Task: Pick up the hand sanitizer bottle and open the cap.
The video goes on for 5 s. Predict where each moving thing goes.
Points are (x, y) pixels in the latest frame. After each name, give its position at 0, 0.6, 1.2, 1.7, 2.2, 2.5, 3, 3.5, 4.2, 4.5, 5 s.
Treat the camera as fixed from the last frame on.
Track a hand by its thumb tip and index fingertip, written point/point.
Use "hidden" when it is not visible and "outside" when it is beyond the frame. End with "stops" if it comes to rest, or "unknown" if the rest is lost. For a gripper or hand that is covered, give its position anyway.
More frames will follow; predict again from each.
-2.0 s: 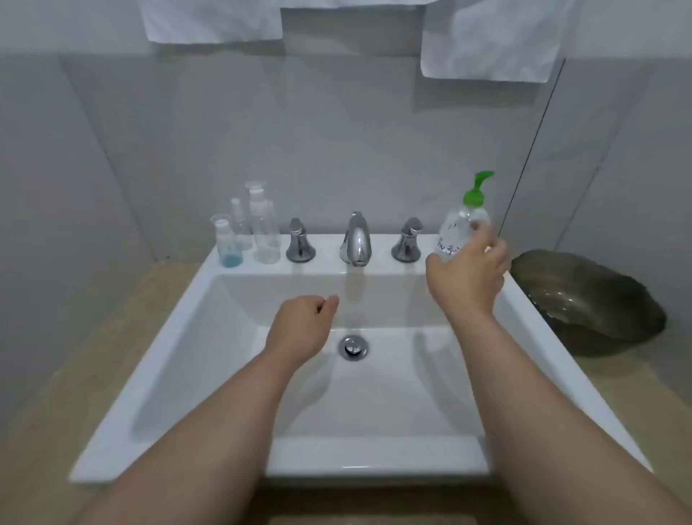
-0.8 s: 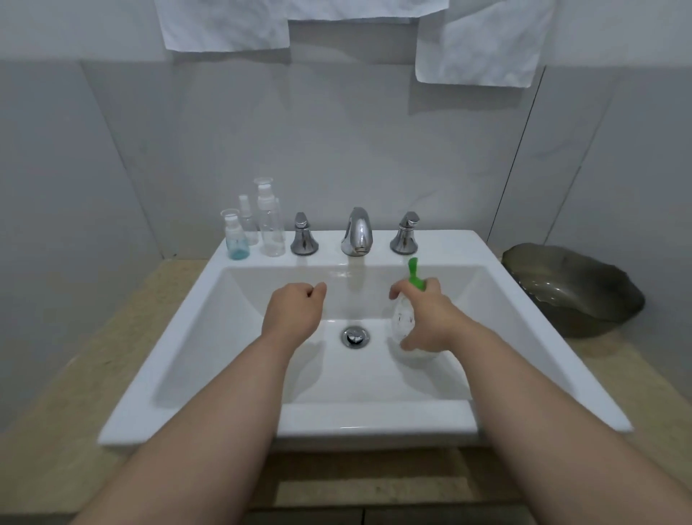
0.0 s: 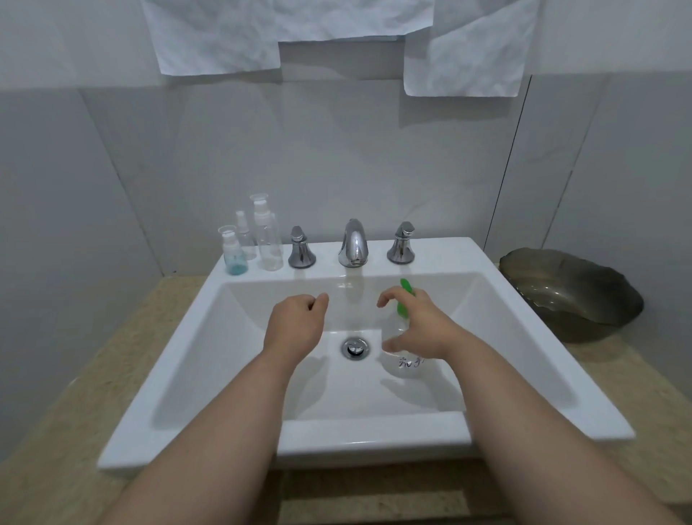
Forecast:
small clear plastic bottle: (268, 239) hidden hidden (311, 346) (325, 343) (337, 335) (346, 313) (350, 303) stops
white pump cap: (259, 203) (259, 203) (267, 204) (299, 252) (333, 304) (351, 305) (386, 310) (391, 303) stops
left hand: (320, 294)/(305, 319) (287, 231)/(272, 202) (271, 209)/(263, 194) (289, 285)/(299, 302) (345, 317)/(339, 301) (351, 354)/(350, 287) (353, 311)/(351, 295) (339, 292)/(338, 297) (324, 280)/(331, 285) (328, 282)/(334, 285) (325, 280)/(335, 308)
right hand: (384, 343)/(379, 307) (387, 263)/(396, 258) (402, 259)/(410, 252) (409, 263)/(416, 271) (417, 267)/(426, 282) (406, 272)/(414, 290) (379, 277)/(395, 313) (379, 277)/(388, 300) stops

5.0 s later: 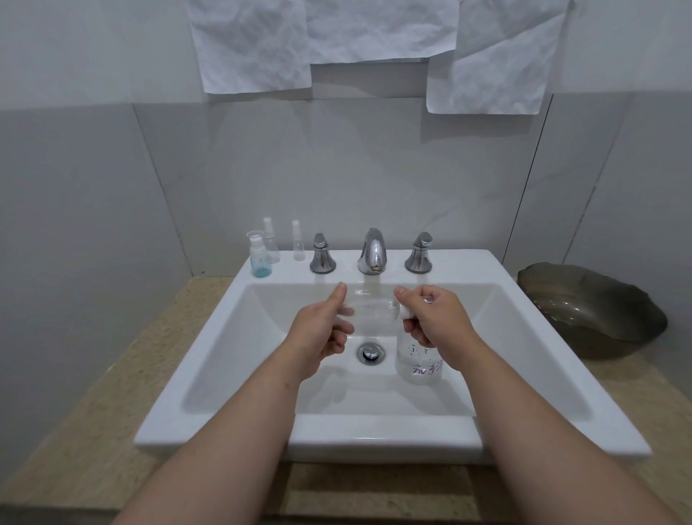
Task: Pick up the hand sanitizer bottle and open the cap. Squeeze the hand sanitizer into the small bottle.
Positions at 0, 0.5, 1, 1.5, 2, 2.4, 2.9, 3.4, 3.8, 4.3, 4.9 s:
clear sanitizer bottle with green pump: (418, 354) (418, 354) (418, 354) (418, 354) (418, 354) (418, 354) (421, 348) (419, 348) (418, 350) (418, 349) (410, 340)
small clear plastic bottle: (368, 310) (362, 319) (350, 312) (388, 320) (384, 302) (374, 309) (375, 311) (378, 310) (378, 308) (379, 313) (368, 309)
white pump cap: (407, 310) (402, 316) (444, 291) (474, 265) (462, 259) stops
left hand: (345, 284)/(353, 312) (343, 307)/(342, 337) (333, 304)/(340, 330) (379, 318)/(375, 322) (367, 309)/(373, 310) (360, 314)/(358, 313) (357, 314)/(360, 309) (361, 314)/(358, 305) (359, 308)/(354, 302) (359, 311)/(355, 306) (348, 314)/(354, 298)
right hand: (396, 288)/(407, 308) (391, 304)/(397, 308) (423, 284)/(433, 265) (464, 263)/(481, 255) (452, 256)/(487, 240) (416, 281)/(425, 292) (427, 293)/(416, 292) (422, 289)/(419, 306) (422, 291)/(421, 312) (422, 296)/(422, 316) (395, 354)/(408, 313)

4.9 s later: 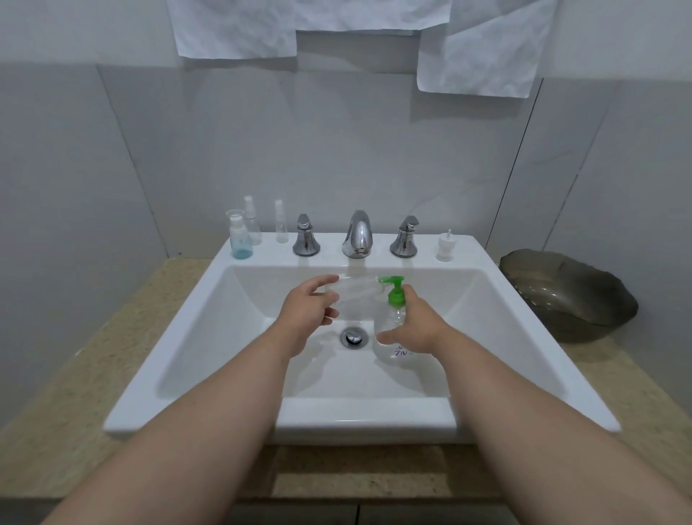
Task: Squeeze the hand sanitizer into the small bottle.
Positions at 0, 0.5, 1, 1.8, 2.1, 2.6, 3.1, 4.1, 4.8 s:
clear sanitizer bottle with green pump: (394, 324) (410, 341) (404, 343) (410, 339) (414, 340) (393, 343) (386, 340) (395, 338) (340, 340)
small clear plastic bottle: (353, 292) (341, 326) (350, 340) (355, 322) (359, 321) (352, 303) (344, 305) (456, 270) (429, 298)
left hand: (332, 297)/(339, 280) (338, 342)/(333, 322) (352, 368)/(348, 350) (349, 348)/(351, 326) (356, 343)/(347, 320) (351, 309)/(346, 291) (323, 302)/(337, 314) (403, 299)/(377, 316) (343, 317)/(346, 310)
right hand: (379, 337)/(393, 296) (397, 358)/(389, 312) (361, 294)/(383, 333) (381, 285)/(399, 320) (397, 292)/(406, 317) (394, 274)/(383, 309) (396, 270)/(378, 300) (441, 274)/(448, 273) (418, 309)/(423, 301)

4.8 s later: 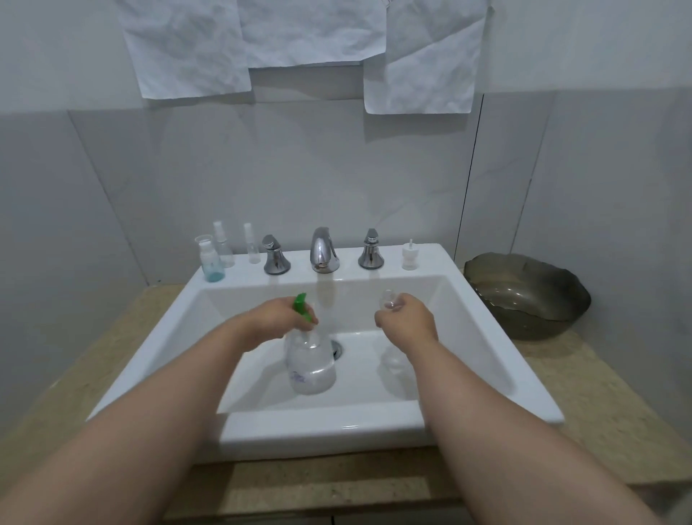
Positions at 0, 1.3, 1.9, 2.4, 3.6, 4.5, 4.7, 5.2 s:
clear sanitizer bottle with green pump: (309, 354) (291, 359) stops
small clear plastic bottle: (391, 306) (327, 320) (330, 314) stops
left hand: (309, 331)/(312, 324) (309, 298)/(309, 320) (294, 294)/(308, 332) (297, 296)/(310, 331) (295, 298)/(308, 329) (292, 295)/(307, 329) (293, 299)/(305, 327) (290, 292)/(305, 320)
right hand: (381, 318)/(386, 310) (326, 336)/(329, 312) (340, 314)/(336, 314) (349, 312)/(341, 317) (356, 306)/(346, 329) stops

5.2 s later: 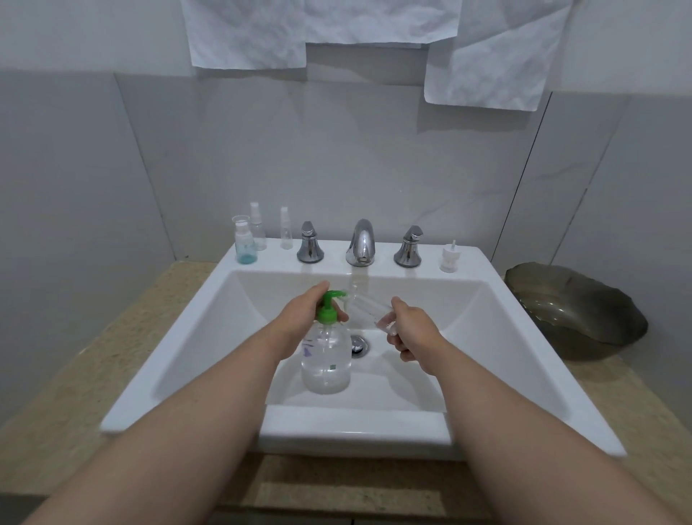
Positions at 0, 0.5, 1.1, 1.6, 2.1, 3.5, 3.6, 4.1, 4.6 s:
left hand: (326, 283)/(340, 314) (331, 248)/(343, 305) (334, 305)/(345, 318) (331, 280)/(342, 294) (331, 304)/(342, 308) (332, 299)/(342, 308) (334, 300)/(343, 310) (346, 275)/(353, 291) (327, 296)/(349, 296)

